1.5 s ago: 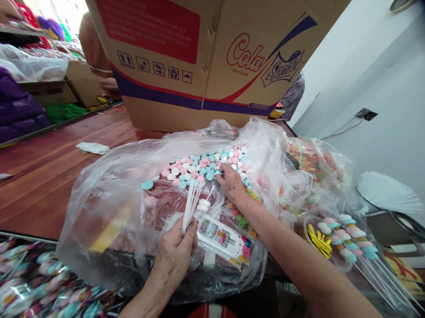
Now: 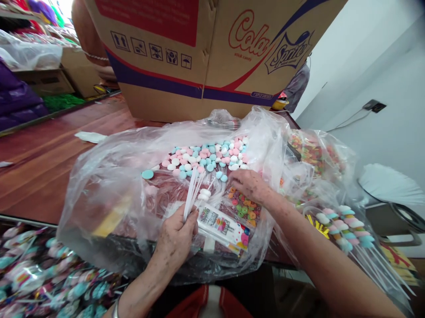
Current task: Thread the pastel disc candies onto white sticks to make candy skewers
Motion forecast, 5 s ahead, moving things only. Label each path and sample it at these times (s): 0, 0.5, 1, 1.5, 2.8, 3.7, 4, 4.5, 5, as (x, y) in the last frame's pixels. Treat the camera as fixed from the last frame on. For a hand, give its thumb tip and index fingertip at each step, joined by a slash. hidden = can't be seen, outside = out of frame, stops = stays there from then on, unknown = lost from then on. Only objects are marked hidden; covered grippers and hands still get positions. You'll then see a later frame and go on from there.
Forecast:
orange ring candy: hidden hidden (227, 187) (224, 179) (209, 187) stops
right hand: (232, 181)/(227, 182) (234, 187)/(231, 191) (231, 196)/(227, 196) (225, 182)/(224, 178) (221, 169)/(218, 166) (227, 175)/(225, 175) (224, 180)/(218, 179) (222, 174)/(221, 172) (217, 177)/(216, 172)

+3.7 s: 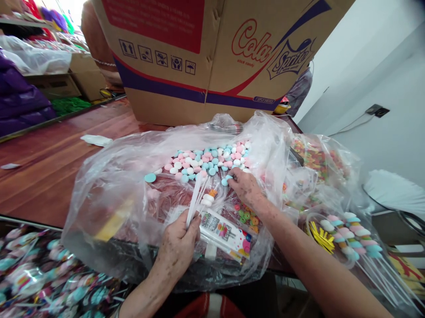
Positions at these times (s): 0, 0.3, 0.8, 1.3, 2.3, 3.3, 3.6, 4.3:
blue and white disc candy: (228, 178) (223, 181) (225, 179) (221, 181) (207, 195) (212, 191) (212, 191) (215, 193)
yellow-green ring candy: hidden hidden hidden hidden hidden hidden (237, 187) (223, 184)
right hand: (230, 179)/(227, 179) (227, 184)/(221, 183) (225, 179)/(224, 176) (221, 182)/(219, 177) (212, 201)/(200, 190) (242, 189)/(238, 192) (240, 191)/(237, 191) (223, 188)/(220, 183)

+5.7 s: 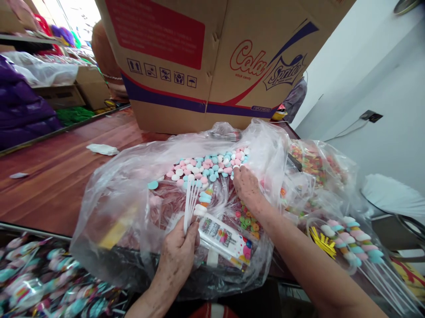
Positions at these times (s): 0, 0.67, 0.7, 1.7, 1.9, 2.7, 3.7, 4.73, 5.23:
white stick with stacked candies: (203, 203) (203, 203) (203, 203) (202, 203) (202, 203) (208, 201) (204, 204) (291, 181) (336, 222)
blue and white disc candy: hidden hidden hidden (212, 186) (212, 185) (220, 182) (207, 195) (289, 172) hidden
right hand: (238, 177)/(233, 174) (225, 186)/(221, 188) (224, 184)/(221, 185) (216, 184)/(209, 183) (215, 187)/(210, 187) (220, 183)/(222, 179) (213, 197)/(203, 191) (286, 191)/(284, 170) (354, 228)/(348, 223)

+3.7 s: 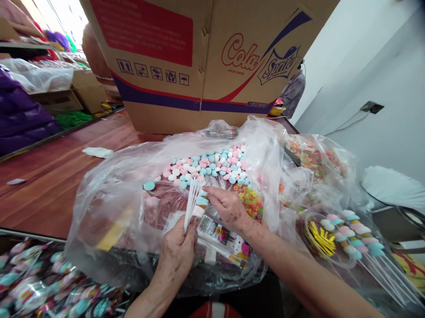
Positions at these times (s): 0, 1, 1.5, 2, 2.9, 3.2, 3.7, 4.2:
bunch of white sticks: (191, 204) hidden hidden (184, 202) (182, 205) (179, 204) (182, 204) (185, 205)
white stick with stacked candies: (201, 203) (286, 176) (336, 216) (326, 225) hidden hidden hidden hidden
blue and white disc candy: (203, 193) (285, 168) hidden hidden hidden hidden hidden hidden
right hand: (210, 196)/(199, 190) (281, 186)/(280, 166) (355, 221)/(348, 217) (323, 202)/(313, 204) (217, 181)/(210, 179) (181, 179)/(177, 172) (209, 177)/(205, 176) (195, 202)/(200, 208)

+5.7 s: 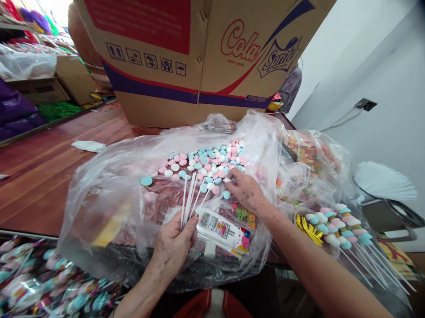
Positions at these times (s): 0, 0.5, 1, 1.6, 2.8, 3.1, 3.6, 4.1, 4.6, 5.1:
blue and white disc candy: (226, 194) (226, 194) (225, 194) (226, 182) (214, 186) (211, 189) (206, 197) (207, 197) (208, 197) (211, 199)
right hand: (229, 184)/(226, 183) (229, 195)/(222, 195) (229, 197)/(225, 197) (227, 182)/(229, 178) (216, 186)/(209, 180) (215, 190)/(205, 185) (223, 183)/(215, 179) (233, 187)/(230, 188) (230, 191)/(224, 192) (221, 185)/(222, 182)

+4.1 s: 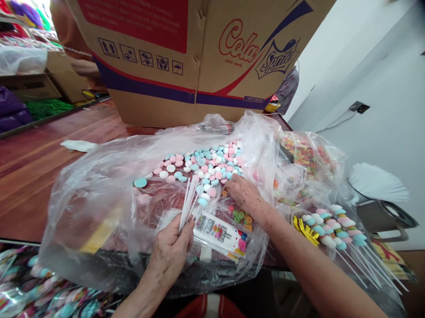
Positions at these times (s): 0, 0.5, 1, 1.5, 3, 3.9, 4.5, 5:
blue and white disc candy: (204, 200) (205, 200) (208, 202) (207, 202) (194, 206) (196, 207) (200, 208) (199, 209)
orange ring candy: hidden (224, 192) (219, 185) (216, 189) (198, 197) (200, 198) (204, 199) (203, 200)
right hand: (230, 188)/(227, 189) (227, 193)/(221, 194) (218, 187)/(219, 184) (218, 192)/(210, 188) (211, 187)/(207, 188) (213, 187)/(213, 185) (214, 182)/(218, 180) (213, 181)/(213, 180)

